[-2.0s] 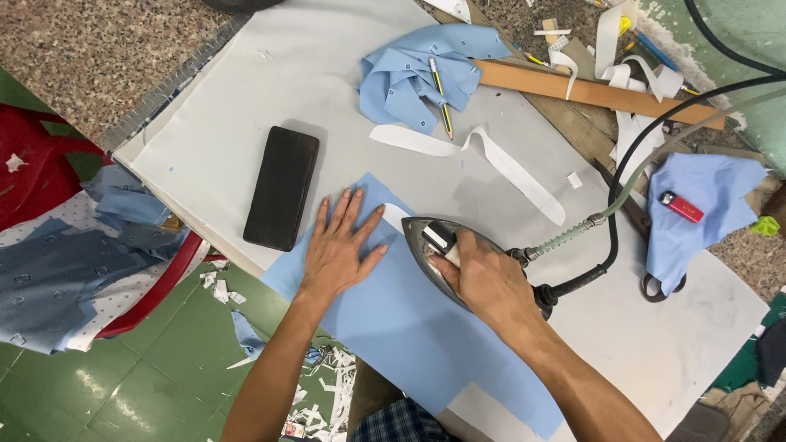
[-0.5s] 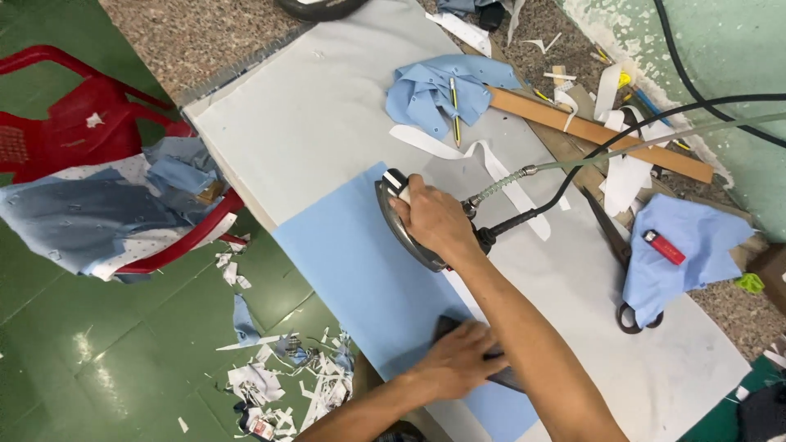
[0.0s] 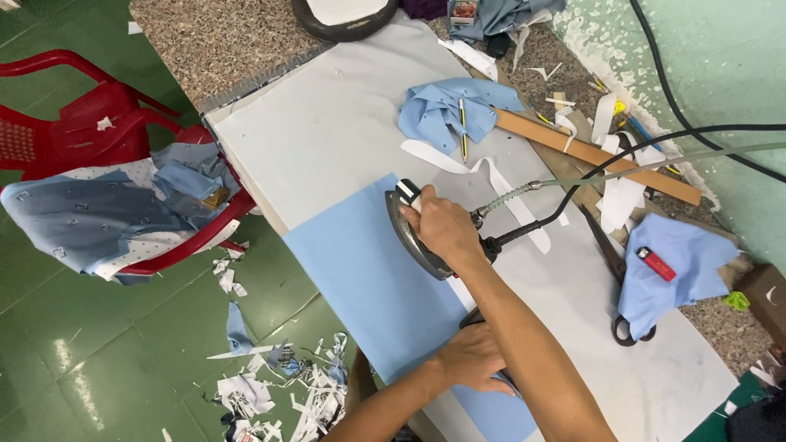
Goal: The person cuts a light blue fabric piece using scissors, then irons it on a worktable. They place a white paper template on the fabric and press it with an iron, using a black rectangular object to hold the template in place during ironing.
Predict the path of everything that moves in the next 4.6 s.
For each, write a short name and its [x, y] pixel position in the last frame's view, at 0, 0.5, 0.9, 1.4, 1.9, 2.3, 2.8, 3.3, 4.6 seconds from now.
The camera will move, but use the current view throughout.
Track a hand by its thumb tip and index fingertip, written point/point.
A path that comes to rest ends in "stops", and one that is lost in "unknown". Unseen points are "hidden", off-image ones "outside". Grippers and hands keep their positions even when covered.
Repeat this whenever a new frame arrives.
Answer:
steam iron: [435, 232] [434, 231] [432, 231] [429, 232] [430, 233] [433, 240] [422, 223] [411, 204] [417, 216]
left hand: [515, 394]/[506, 365] [420, 285]/[411, 262] [370, 245]/[341, 218] stops
right hand: [403, 206]/[429, 211] [404, 210]/[426, 210] [400, 210]/[424, 211] [402, 210]/[425, 210] [401, 211]/[426, 209] [402, 217]/[427, 218] [396, 200]/[417, 203] [386, 179]/[406, 184] [390, 191]/[412, 196]

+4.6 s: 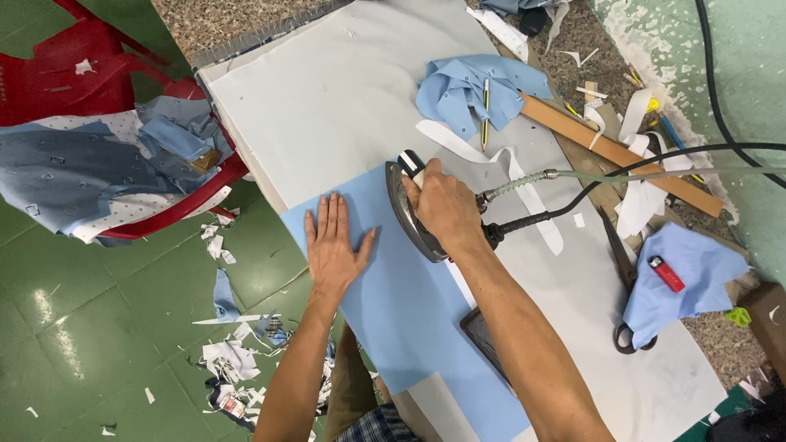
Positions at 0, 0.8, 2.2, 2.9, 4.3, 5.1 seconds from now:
left hand: [375, 230]/[344, 197] [374, 230]/[343, 197] [375, 230]/[343, 197] [375, 231]/[342, 197] [457, 262]/[394, 198] [507, 366]/[500, 364]

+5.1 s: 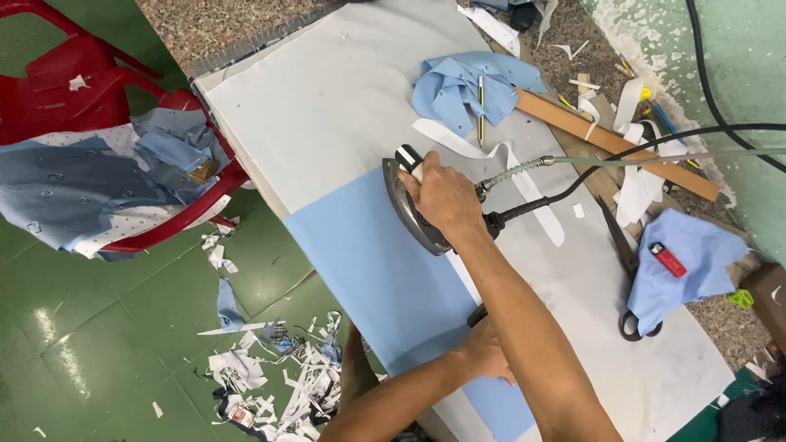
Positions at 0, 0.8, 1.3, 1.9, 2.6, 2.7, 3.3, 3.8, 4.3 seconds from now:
steam iron: [432, 203] [436, 208] [445, 198] [449, 218] [552, 382] [554, 387] [545, 381] [545, 382] [558, 402]
black rectangular block: [505, 343] [358, 280] [331, 110] [360, 121] [480, 261] [481, 265] [480, 271] [477, 270] [475, 268]
left hand: [516, 359]/[508, 357] [384, 299]/[373, 258] [354, 128]/[342, 95] [370, 146]/[377, 111] [449, 274]/[499, 262] [451, 278]/[500, 263] [443, 279]/[494, 261] stops
right hand: [403, 173]/[431, 178] [405, 174]/[431, 179] [409, 170]/[433, 175] [421, 197]/[441, 195] [526, 364]/[542, 355] [529, 369]/[546, 357] [526, 364]/[540, 345] [527, 366]/[539, 351] [539, 385]/[551, 371]

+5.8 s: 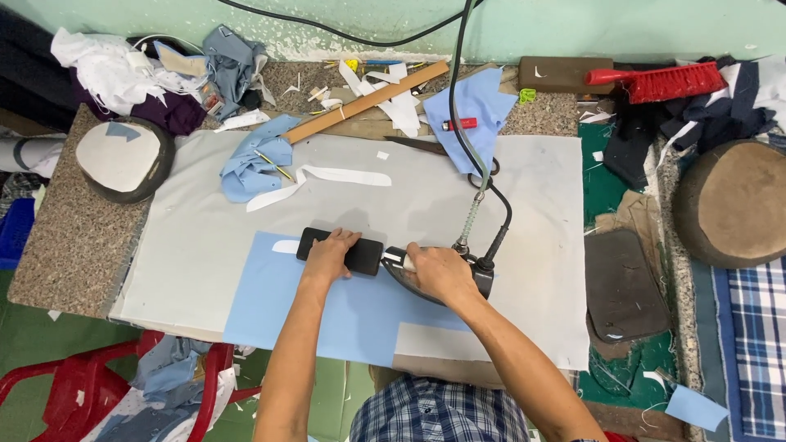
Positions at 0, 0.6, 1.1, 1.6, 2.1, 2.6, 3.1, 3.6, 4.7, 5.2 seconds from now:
steam iron: [438, 273] [438, 273] [439, 273] [439, 271] [434, 273] [406, 261] [336, 250] [341, 254] stops
black rectangular block: [340, 250] [340, 251] [340, 252] [340, 251] [339, 250] [275, 250] [262, 246] stops
left hand: [347, 277]/[360, 236] [347, 277]/[360, 236] [347, 278]/[361, 236] [346, 278]/[361, 235] [347, 276]/[360, 235] [290, 272]/[292, 230] [275, 266]/[278, 227] [271, 266]/[274, 225] stops
right hand: [413, 277]/[417, 262] [413, 277]/[418, 263] [414, 277]/[418, 263] [408, 279]/[412, 254] [467, 295]/[439, 268] [372, 266]/[387, 247] [302, 254]/[324, 244] [311, 259]/[329, 245] [326, 258]/[335, 242] [318, 259]/[333, 244]

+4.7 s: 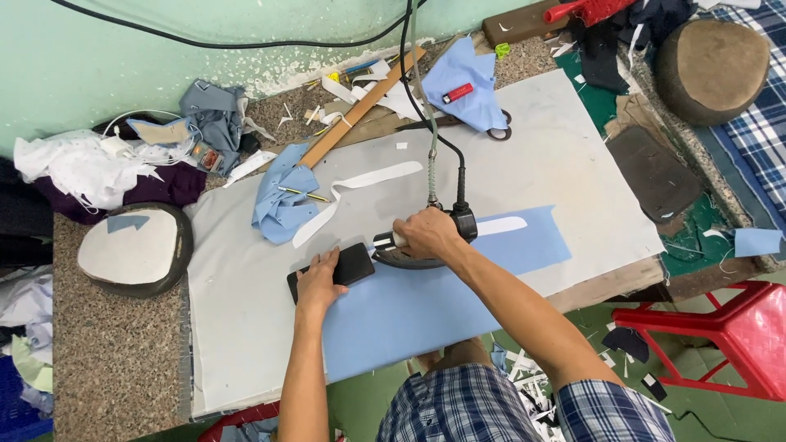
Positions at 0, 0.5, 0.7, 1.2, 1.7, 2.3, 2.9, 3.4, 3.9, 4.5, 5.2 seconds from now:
steam iron: [425, 239] [426, 240] [427, 237] [436, 233] [523, 207] [552, 200] [540, 200] [546, 202] [517, 206] [465, 220] [450, 225]
black rectangular block: [330, 274] [331, 274] [332, 273] [340, 266] [412, 245] [434, 242] [388, 254] [428, 277] [537, 274] [546, 223] [534, 220]
left hand: [345, 290]/[338, 248] [346, 289]/[337, 249] [350, 288]/[338, 247] [356, 283]/[349, 244] [424, 260]/[421, 226] [441, 254]/[439, 223] [403, 270]/[391, 230] [446, 264]/[415, 259] [567, 271]/[527, 252] [545, 230]/[559, 217] [552, 229]/[542, 218]
right hand: [405, 250]/[407, 232] [401, 252]/[408, 234] [399, 254]/[408, 235] [409, 250]/[418, 236] [499, 222]/[504, 212] [529, 216]/[533, 205] [515, 213]/[523, 203] [519, 211]/[526, 202] [490, 221]/[498, 206] [440, 235]/[446, 221] [424, 238]/[433, 219]

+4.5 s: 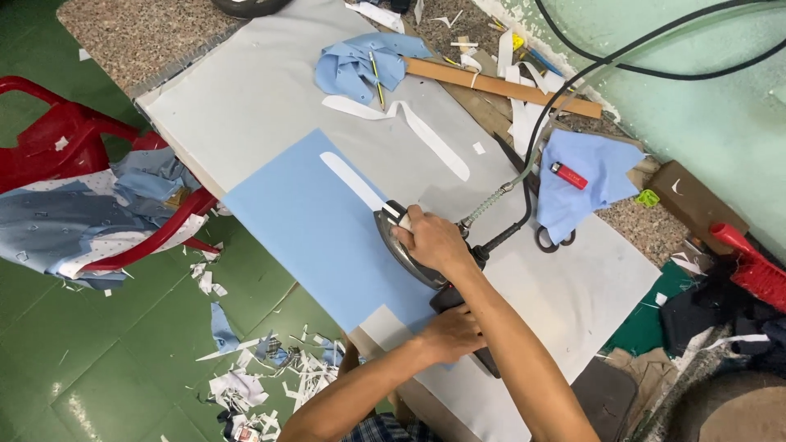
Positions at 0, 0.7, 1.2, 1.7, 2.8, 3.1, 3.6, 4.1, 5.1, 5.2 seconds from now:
steam iron: [425, 246] [413, 233] [410, 230] [390, 208] [390, 206] [390, 205] [373, 187] [368, 181] [355, 166] [353, 162]
black rectangular block: [473, 331] [467, 317] [469, 318] [466, 317] [446, 293] [446, 296] [449, 292] [431, 266] stops
left hand: [464, 334]/[484, 342] [468, 340]/[472, 324] [470, 345]/[493, 323] [463, 331]/[455, 324] [452, 326]/[467, 301] [446, 334]/[469, 299] [450, 314]/[449, 306] [428, 280]/[437, 281] [435, 292]/[447, 271] [433, 287]/[444, 272]
right hand: [395, 227]/[416, 228] [386, 214]/[411, 214] [382, 210]/[409, 213] [360, 189]/[388, 191] [360, 187]/[385, 189] [364, 189]/[384, 188] [343, 168]/[370, 172] [339, 161]/[365, 163] [326, 147]/[352, 149] [323, 144]/[348, 146]

